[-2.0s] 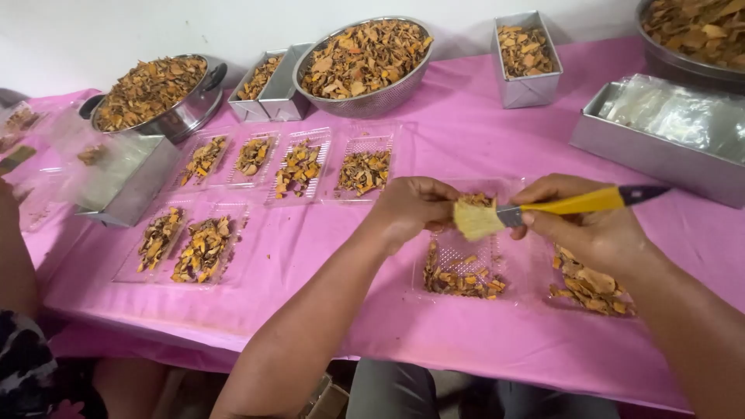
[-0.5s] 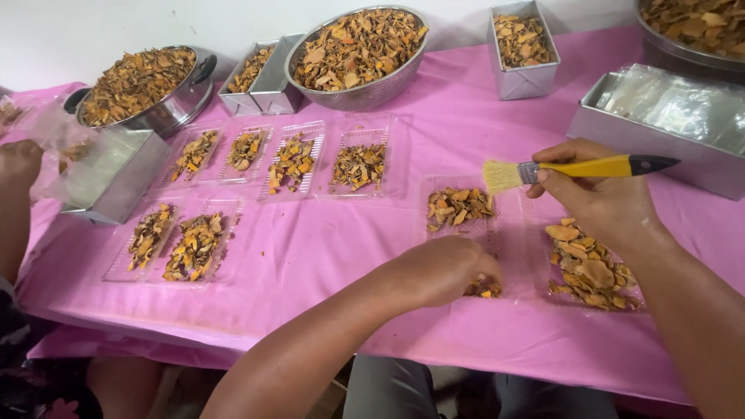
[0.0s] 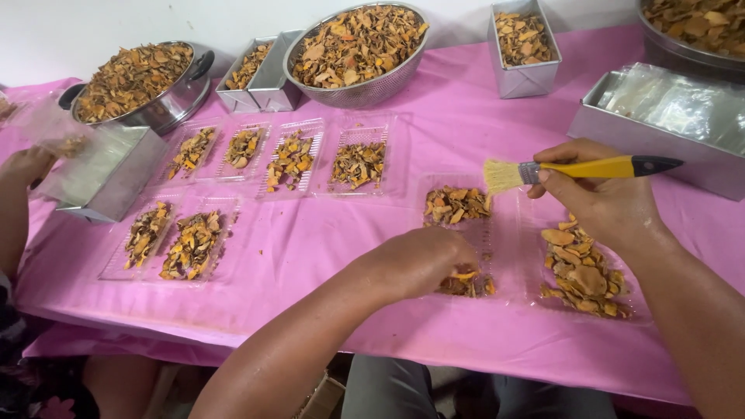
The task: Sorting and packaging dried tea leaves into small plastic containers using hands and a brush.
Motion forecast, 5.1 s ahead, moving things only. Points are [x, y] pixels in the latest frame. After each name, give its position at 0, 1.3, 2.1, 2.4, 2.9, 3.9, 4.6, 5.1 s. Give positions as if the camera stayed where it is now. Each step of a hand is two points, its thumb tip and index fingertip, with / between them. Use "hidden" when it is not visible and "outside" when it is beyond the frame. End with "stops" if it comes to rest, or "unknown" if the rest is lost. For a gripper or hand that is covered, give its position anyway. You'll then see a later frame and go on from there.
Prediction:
yellow-handled paintbrush: [579, 169] [555, 210] [573, 187] [569, 189] [557, 199] [585, 187] [570, 183] [578, 178]
left hand: [433, 267]/[475, 277] [449, 233]/[456, 203] [436, 200]/[462, 200] [463, 229]/[458, 249] [453, 266]/[486, 276] [463, 239]/[467, 216] [449, 183]/[446, 159] [433, 202]/[447, 200]
right hand: [541, 174]/[539, 162] [513, 221]/[506, 206] [537, 190]/[529, 182] [531, 192]/[523, 186] [521, 206]/[515, 193] [543, 189]/[539, 172] [531, 192]/[526, 185] [539, 184]/[536, 176]

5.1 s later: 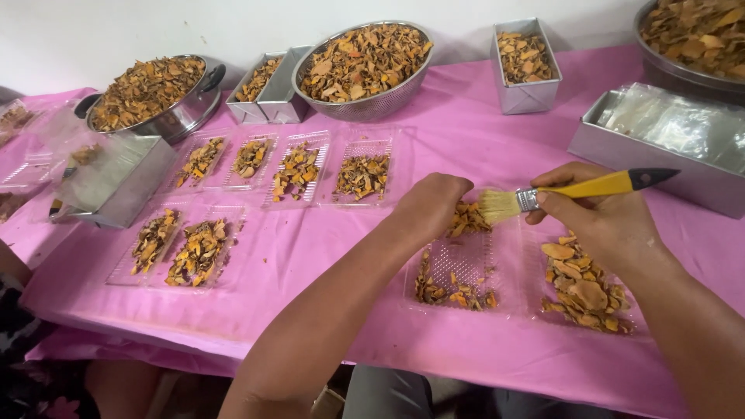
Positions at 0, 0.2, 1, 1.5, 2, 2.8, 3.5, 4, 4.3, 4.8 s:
yellow-handled paintbrush: [575, 191] [569, 194] [543, 209] [549, 205] [553, 201] [555, 223] [567, 193] [549, 203] stops
left hand: [434, 212]/[447, 210] [423, 230]/[438, 243] [418, 283]/[431, 294] [423, 299]/[434, 300] [418, 266]/[431, 282] [448, 232]/[452, 215] [437, 209]/[451, 219] [443, 289]/[492, 302] [467, 303]/[459, 303] [466, 310]/[453, 310]
right hand: [537, 196]/[535, 189] [531, 199]/[528, 194] [512, 215]/[510, 213] [514, 211]/[512, 206] [519, 207]/[513, 200] [518, 236]/[504, 228] [532, 199]/[529, 193] [516, 206]/[516, 202] stops

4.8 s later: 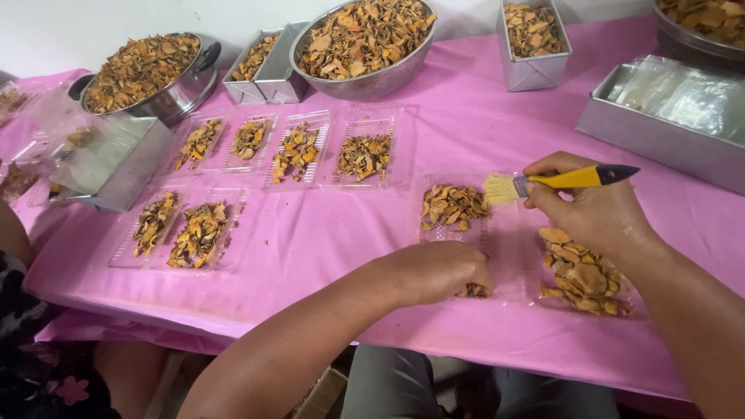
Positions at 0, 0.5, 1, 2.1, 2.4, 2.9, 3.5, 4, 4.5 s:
yellow-handled paintbrush: [559, 180] [557, 183] [557, 213] [554, 193] [555, 197] [550, 179] [542, 184] [543, 182] [567, 175]
clear plastic tray with small dried pieces: [455, 234] [455, 234] [455, 234] [450, 235] [449, 236] [483, 231] stops
clear plastic tray with large dried pieces: [581, 257] [581, 257] [581, 257] [581, 257] [581, 257] [597, 232] stops
left hand: [470, 291]/[457, 291] [455, 291]/[455, 270] [450, 242]/[451, 237] [430, 195]/[463, 170] [407, 197]/[433, 173] [435, 213]/[433, 187] [461, 280]/[498, 287] [459, 287]/[466, 275] [458, 279]/[472, 302]
right hand: [528, 185]/[525, 181] [523, 187]/[521, 184] [517, 223]/[502, 208] [524, 199]/[520, 195] [522, 202]/[517, 195] [538, 181]/[526, 167] [529, 188]/[517, 172] [530, 183]/[518, 169] [535, 178]/[533, 162]

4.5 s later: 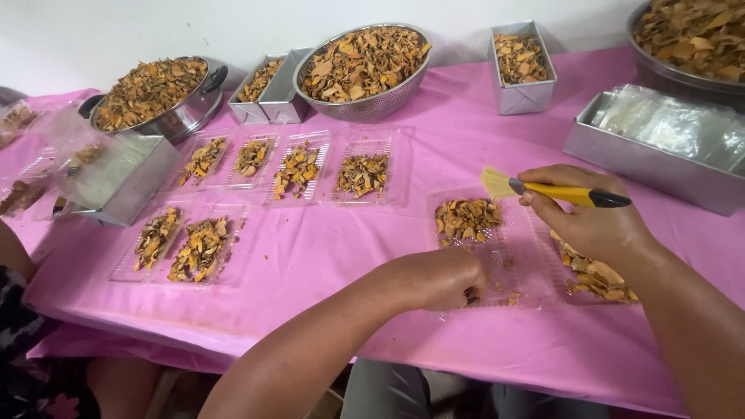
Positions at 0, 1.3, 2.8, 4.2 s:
yellow-handled paintbrush: [554, 192] [581, 202] [558, 189] [542, 202]
left hand: [453, 292]/[467, 315] [459, 226]/[463, 217] [491, 279]/[506, 283] [480, 277]/[499, 288]
right hand: [525, 195]/[522, 180] [541, 209]/[532, 201] [523, 191]/[524, 190] [520, 202]/[517, 197]

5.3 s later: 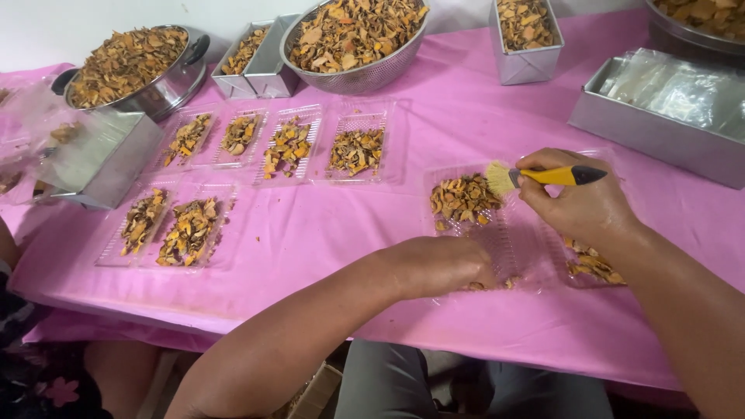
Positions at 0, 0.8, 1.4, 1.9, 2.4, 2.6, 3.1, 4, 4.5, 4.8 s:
yellow-handled paintbrush: [545, 177] [582, 158] [587, 157] [591, 149] [574, 157] [562, 163] [562, 164] [588, 146] [569, 160] [564, 161]
left hand: [471, 294]/[466, 273] [486, 253]/[496, 252] [465, 196]/[468, 189] [423, 187]/[447, 187] [422, 241]/[437, 250] [424, 253]/[438, 257] [425, 247]/[442, 245] [467, 183]/[464, 180] [462, 234]/[464, 245] [498, 284]/[482, 277]
right hand: [523, 179]/[517, 171] [547, 160]/[546, 147] [547, 160]/[549, 148] [552, 149]/[552, 144] [538, 158]/[536, 153] [529, 163]/[530, 161] [529, 165]/[526, 165] [552, 144]/[553, 139] [532, 161]/[535, 154] [532, 163]/[530, 157]

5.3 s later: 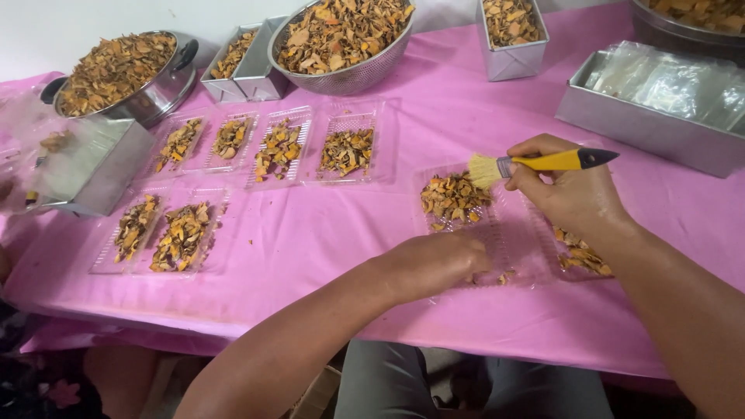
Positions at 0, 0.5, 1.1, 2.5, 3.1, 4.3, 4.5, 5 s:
yellow-handled paintbrush: [541, 163] [546, 161] [572, 141] [547, 159] [548, 157] [590, 141] [583, 144] [608, 142]
left hand: [468, 286]/[469, 292] [461, 266]/[457, 274] [444, 181]/[451, 176] [437, 264]/[445, 279] [430, 260]/[442, 275] [470, 164]/[461, 158] [448, 163]/[468, 159] [407, 184]/[434, 171]
right hand: [505, 165]/[506, 160] [514, 163]/[512, 155] [534, 143]/[535, 136] [515, 161]/[514, 156] [515, 161]/[515, 156] [548, 141]/[548, 137] [542, 146]/[543, 138] [563, 144]/[561, 132]

